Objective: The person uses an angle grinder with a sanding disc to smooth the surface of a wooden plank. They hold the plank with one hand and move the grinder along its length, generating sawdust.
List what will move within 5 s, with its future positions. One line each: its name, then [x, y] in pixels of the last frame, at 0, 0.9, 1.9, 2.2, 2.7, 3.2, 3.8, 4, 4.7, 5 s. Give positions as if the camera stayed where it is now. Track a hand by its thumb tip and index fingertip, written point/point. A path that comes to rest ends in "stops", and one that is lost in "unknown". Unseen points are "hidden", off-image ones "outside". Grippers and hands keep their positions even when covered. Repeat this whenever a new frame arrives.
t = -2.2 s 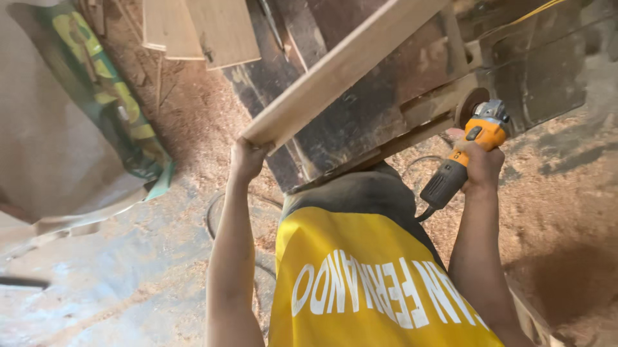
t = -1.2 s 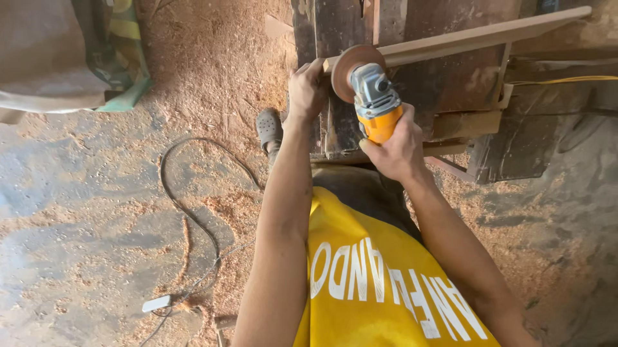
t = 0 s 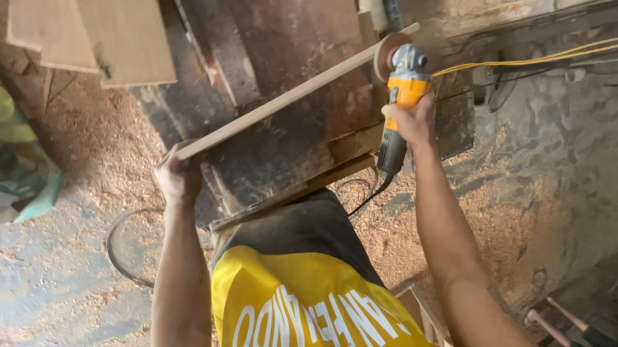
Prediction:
orange angle grinder: [405, 98] [407, 169] [368, 190] [371, 187] [376, 176] [369, 170] [349, 166] [347, 176] [320, 185] [325, 206]
light wooden plank: [301, 91] [279, 92] [274, 115] [266, 121] [256, 129] [259, 151] [253, 165] [253, 165] [241, 132] [255, 115]
left hand: [199, 145]/[195, 143] [196, 180]/[192, 172] [201, 185]/[180, 137] [206, 194]/[179, 151] [210, 183]/[184, 151] [224, 198]/[212, 173] [355, 224]/[325, 198] [353, 232]/[323, 201] [161, 205]/[161, 185] [180, 174]/[180, 163]
right hand: [389, 109]/[415, 81] [398, 162]/[404, 152] [356, 197]/[363, 176] [359, 192]/[367, 172] [364, 180]/[370, 162] [365, 171]/[365, 158] [362, 168]/[347, 151] [359, 180]/[341, 162] [311, 204]/[311, 178] [310, 223]/[316, 195]

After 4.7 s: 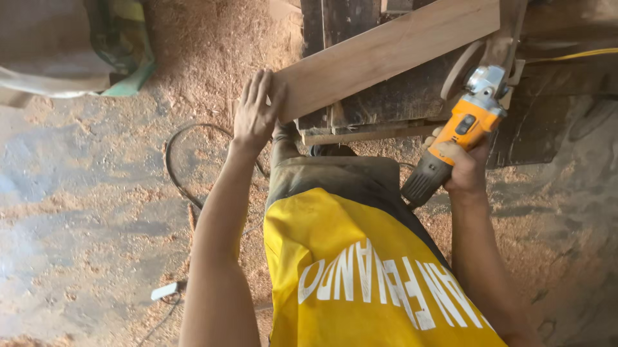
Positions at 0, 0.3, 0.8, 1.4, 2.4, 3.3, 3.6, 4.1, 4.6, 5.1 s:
orange angle grinder: [464, 127] [464, 145] [428, 118] [373, 98] [499, 97] [553, 131] [548, 148] [519, 134] [537, 84] [525, 91]
light wooden plank: [386, 53] [405, 40] [428, 27] [436, 27] [428, 43] [409, 55] [401, 57] [441, 50] stops
left hand: [268, 105]/[282, 82] [297, 81]/[304, 68] [324, 50]/[333, 44] [324, 61]/[332, 46] [315, 56]/[327, 51] [288, 116]/[286, 106] [287, 116]/[282, 111] [437, 177]/[417, 166] [416, 117]/[404, 99] [396, 107]/[393, 81]
right hand: [444, 145]/[453, 119] [441, 162]/[455, 137] [406, 145]/[430, 110] [372, 135]/[397, 95] [474, 123]/[507, 105] [518, 139]/[527, 130] [509, 156]/[503, 144] [453, 153]/[441, 134] [413, 149]/[406, 141] [415, 121]/[424, 118]

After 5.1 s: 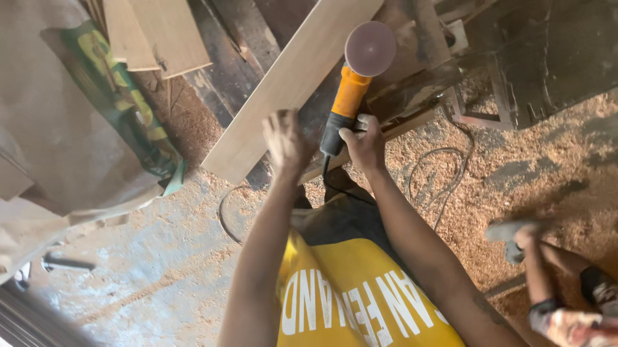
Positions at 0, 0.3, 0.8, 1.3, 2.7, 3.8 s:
orange angle grinder: [351, 94] [344, 93] [395, 58] [205, 257] stops
light wooden plank: [290, 82] [302, 64] [292, 94] [129, 195] outside outside
light wooden plank: [174, 34] [174, 34] [174, 34] [174, 34] [174, 34] [160, 123]
left hand: [317, 128]/[296, 109] [270, 151]/[221, 118] [285, 198]/[246, 165] [229, 221]/[236, 193] outside [190, 185]/[191, 184]
right hand: [343, 131]/[359, 118] [340, 123]/[361, 109] [382, 106]/[423, 100] [238, 193]/[232, 171] [60, 300]/[66, 278] [193, 183]/[230, 142]

